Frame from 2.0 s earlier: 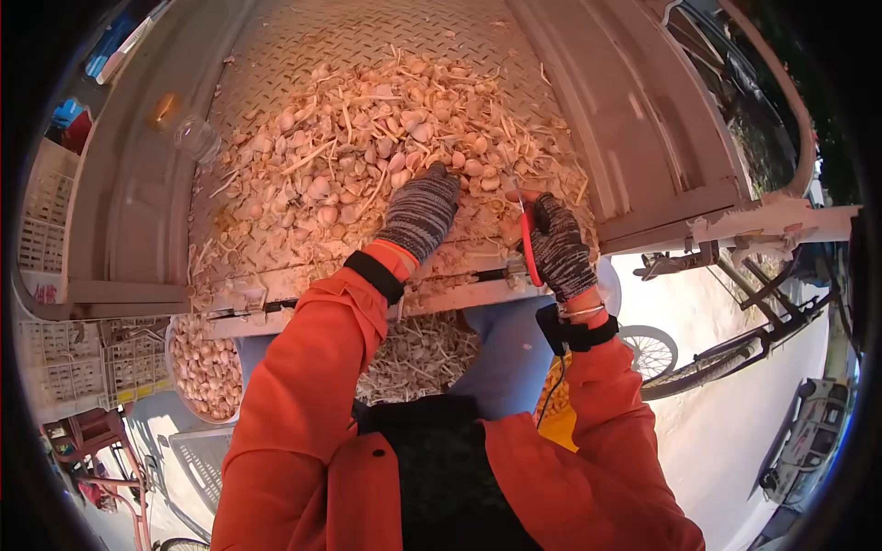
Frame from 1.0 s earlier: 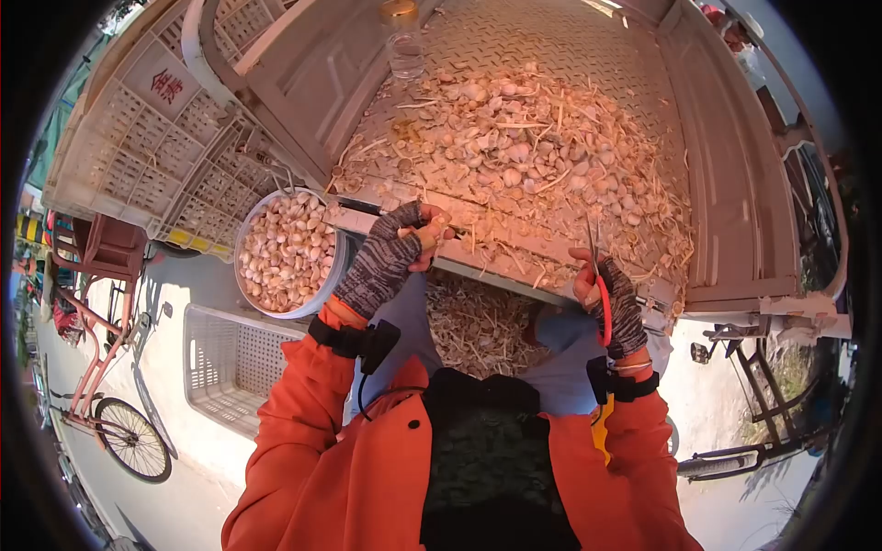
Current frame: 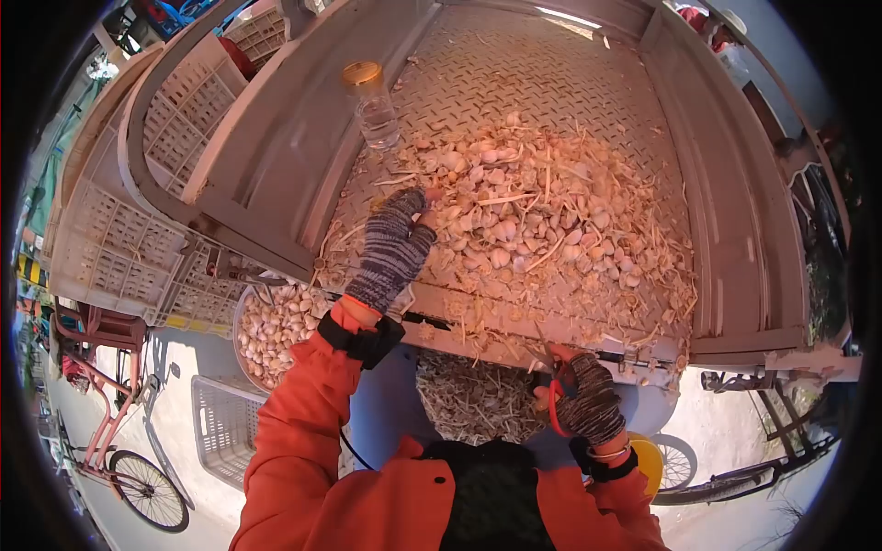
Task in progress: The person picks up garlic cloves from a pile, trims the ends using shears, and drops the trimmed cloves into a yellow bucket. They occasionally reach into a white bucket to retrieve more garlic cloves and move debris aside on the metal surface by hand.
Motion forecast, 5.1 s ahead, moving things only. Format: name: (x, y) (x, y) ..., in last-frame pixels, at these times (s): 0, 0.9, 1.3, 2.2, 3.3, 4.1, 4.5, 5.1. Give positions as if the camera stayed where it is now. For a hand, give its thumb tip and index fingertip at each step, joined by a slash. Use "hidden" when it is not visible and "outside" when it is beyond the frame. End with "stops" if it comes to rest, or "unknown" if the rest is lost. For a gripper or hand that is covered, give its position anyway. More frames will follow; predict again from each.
red-handled shears: (554, 382) (582, 367) (547, 369) (489, 414) (526, 442) (566, 427) (538, 415) (550, 398)
handful of garlic cloves: hidden hidden hidden hidden (498, 416) (464, 390) (482, 380) (514, 359)
left hand: (431, 217)/(440, 197) (363, 346)/(354, 320) (276, 308)/(268, 294) (332, 374)/(332, 359) (495, 420)/(497, 402) (461, 381)/(466, 368) (481, 292)/(484, 276) (506, 343)/(514, 339)
right hand: (540, 393)/(554, 349) (562, 361)/(570, 327) (531, 378)/(542, 326) (474, 418)/(475, 381) (527, 440)/(531, 415) (553, 432)/(538, 407) (525, 421)/(536, 393) (542, 404)/(558, 373)

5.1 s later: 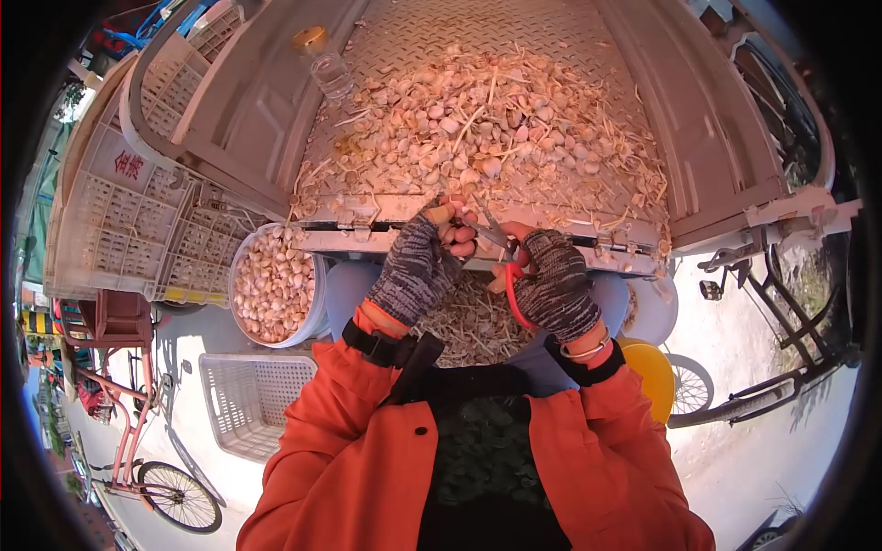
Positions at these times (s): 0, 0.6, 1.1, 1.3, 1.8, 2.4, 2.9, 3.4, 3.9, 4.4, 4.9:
red-handled shears: (509, 259) (502, 246) (556, 214) (563, 196) (559, 205) (553, 241) (470, 191) (413, 168) (515, 168) (492, 223) (515, 239)
handful of garlic cloves: (462, 222) (456, 233) (448, 180) (463, 173) (504, 156) (508, 205) (277, 263) hidden hidden hidden hidden
handful of papery garlic cloves: hidden hidden hidden hidden hidden hidden hidden hidden hidden (466, 242) (485, 256)
left hand: (450, 205)/(459, 203) (444, 230)/(454, 222) (433, 166)/(449, 167) (484, 170)/(488, 152) (493, 142)/(516, 136) (513, 205)/(529, 196) (278, 261)/(277, 252) (323, 225)/(324, 209) (405, 168)/(400, 156) (454, 235)/(460, 230) (478, 253)/(476, 238)
right hand: (503, 269)/(509, 231) (510, 251)/(501, 221) (536, 217)/(545, 188) (550, 198)/(553, 172) (560, 214)/(560, 183) (553, 257)/(547, 215) (463, 206)/(461, 168) (417, 171)/(411, 148) (508, 173)/(508, 148) (475, 252)/(489, 204) (484, 258)/(499, 217)

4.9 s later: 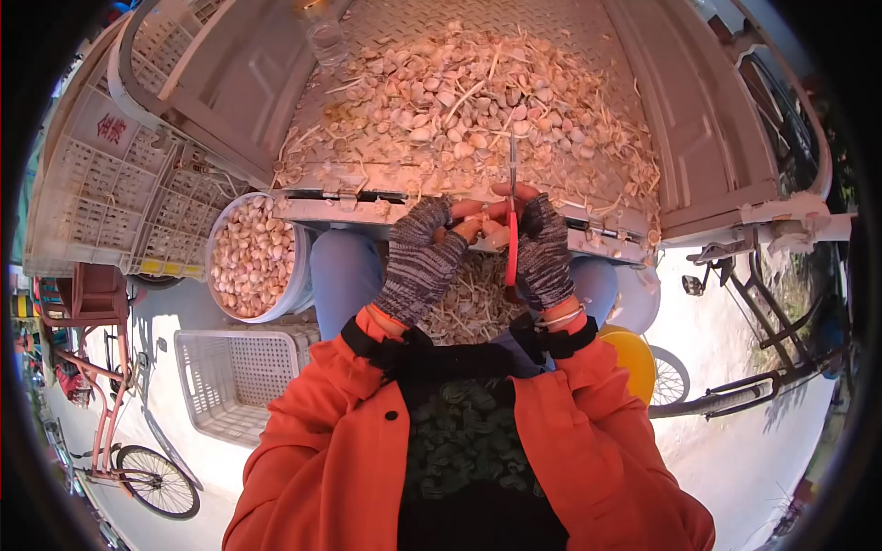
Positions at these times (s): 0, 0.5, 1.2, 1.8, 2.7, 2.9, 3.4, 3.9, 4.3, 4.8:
red-handled shears: (513, 214) (509, 214) (529, 221) (479, 120) (536, 209) (522, 221) (523, 246) (526, 207) (471, 215) (465, 231)
handful of papery garlic cloves: (481, 229) (477, 227) (438, 214) (449, 215) (466, 216) (463, 222) (473, 236) (462, 225) (440, 243) (437, 255)
left hand: (474, 225)/(472, 210) (471, 229)/(473, 219) (430, 209)/(440, 209) (466, 155)/(457, 137) (462, 193)/(484, 182) (453, 194)/(476, 191) (476, 222)/(490, 210) (462, 209)/(476, 192) (430, 214)/(452, 204) (424, 228)/(447, 227)
right hand: (480, 230)/(497, 190) (477, 223)/(496, 194) (509, 228)/(514, 205) (483, 127)/(476, 103) (520, 230)/(526, 186) (515, 244)/(522, 199) (519, 265)/(518, 232) (498, 222)/(503, 177) (442, 233)/(452, 190) (439, 257)/(446, 212)

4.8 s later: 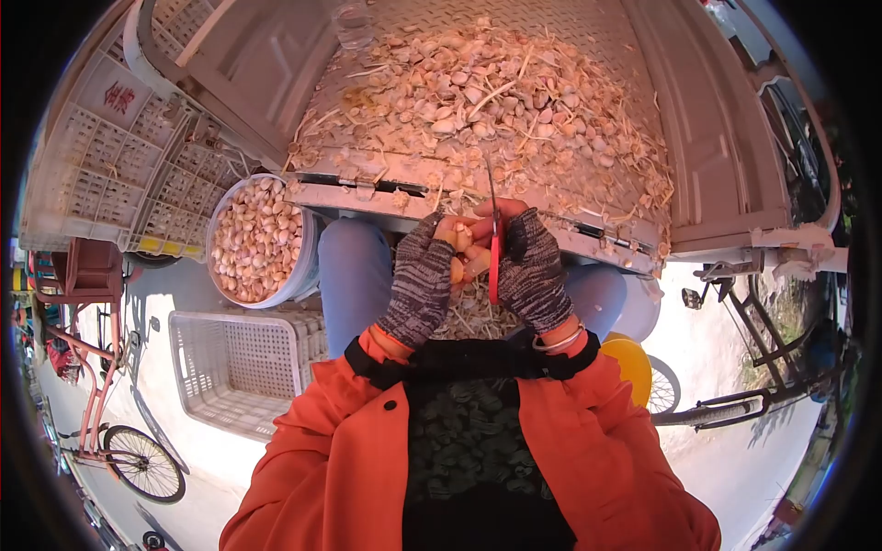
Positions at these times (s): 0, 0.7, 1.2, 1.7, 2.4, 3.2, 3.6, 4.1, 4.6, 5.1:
red-handled shears: (495, 231) (484, 242) (490, 256) (497, 238) (503, 287) (496, 274) (513, 300) (489, 307) (498, 286) (530, 209)
handful of papery garlic cloves: (464, 253) (461, 266) (458, 283) (452, 270) (447, 268) hidden hidden hidden hidden hidden
left hand: (453, 225)/(475, 225) (455, 241)/(461, 247) (440, 247)/(459, 258) (459, 259)/(473, 258) (451, 261)/(460, 250) (259, 193)/(258, 181) (198, 179)/(223, 191) (184, 212)/(204, 211) (435, 138)/(440, 112) (465, 154)/(470, 145)
right hand: (466, 256)/(477, 211) (462, 259)/(478, 223) (461, 281)/(470, 239) (479, 275)/(489, 224) (483, 311)/(478, 295) (480, 284)/(485, 249) (497, 310)/(497, 280) (475, 318)/(472, 284) (491, 302)/(495, 262) (526, 223)/(536, 183)

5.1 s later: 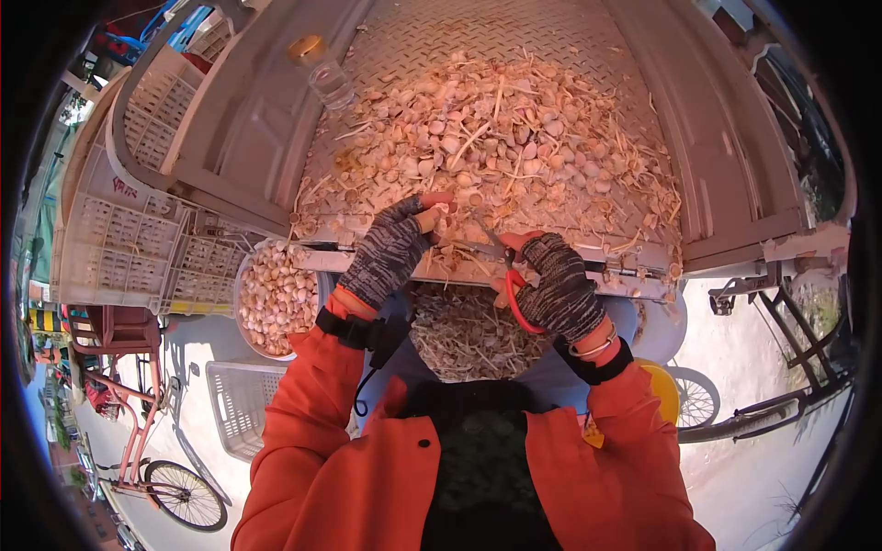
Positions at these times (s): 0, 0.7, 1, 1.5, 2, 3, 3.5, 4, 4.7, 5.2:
red-handled shears: (507, 266) (529, 313) (505, 230) (490, 248) (533, 280) (513, 306) (521, 199) (483, 200) (472, 298) (483, 218)
pale garlic clove: (441, 214) (485, 292) hidden hidden hidden hidden hidden hidden hidden hidden
dry garlic skin scraps: hidden hidden (472, 232) (454, 242) (488, 271) hidden hidden hidden hidden hidden
handful of pinkish garlic cloves: hidden hidden hidden hidden hidden (431, 261) (443, 236) (457, 210) (433, 284) (292, 277)
left hand: (438, 218)/(446, 205) (481, 293)/(489, 268) (448, 303)/(454, 289) (438, 232)/(442, 213) (459, 279)/(457, 240) (424, 248)/(434, 243) (460, 183)/(461, 160) (446, 197)/(458, 189) (415, 265)/(431, 243) (277, 265)/(288, 255)
right hand: (506, 280)/(510, 238) (518, 325)/(512, 303) (516, 236)/(510, 203) (507, 257)/(483, 224) (527, 285)/(526, 247) (505, 306)/(502, 276) (518, 205)/(509, 178) (467, 219)/(478, 173) (473, 310)/(474, 273) (478, 229)/(476, 197)

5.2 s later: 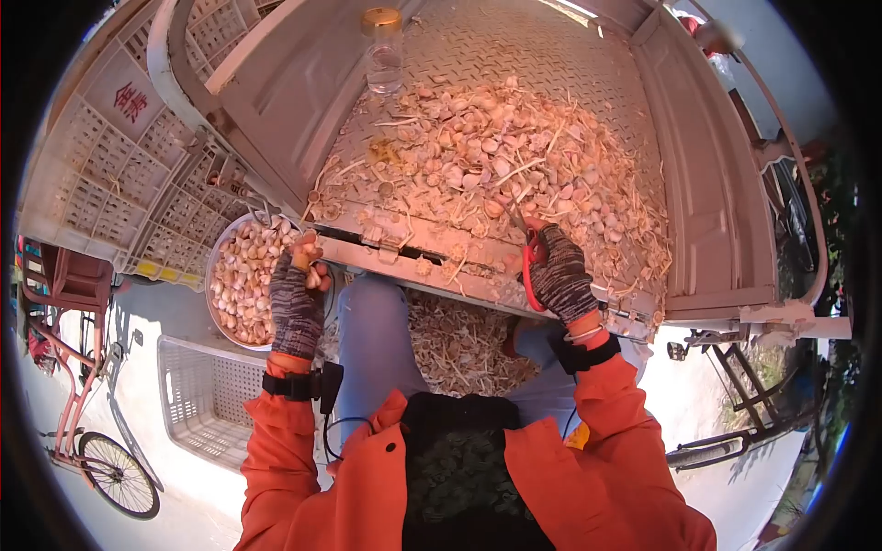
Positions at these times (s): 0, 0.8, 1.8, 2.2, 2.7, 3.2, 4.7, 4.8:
red-handled shears: (528, 245) (564, 236) (506, 183) (523, 197) (568, 232) (547, 282) (591, 320) (591, 275)
left hand: (298, 246)/(310, 238) (482, 222)/(496, 203) (473, 223)/(468, 211) (494, 193)/(502, 205) (448, 198)/(447, 174) (519, 241)/(513, 228) (522, 220)/(529, 206) (525, 222)/(521, 212)
right hand: (521, 255)/(525, 225) (560, 244)/(564, 210) (511, 189)/(512, 171) (529, 205)/(525, 173) (567, 246)/(572, 215) (532, 302)/(546, 267) (587, 324)/(586, 307) (593, 280)/(592, 263)

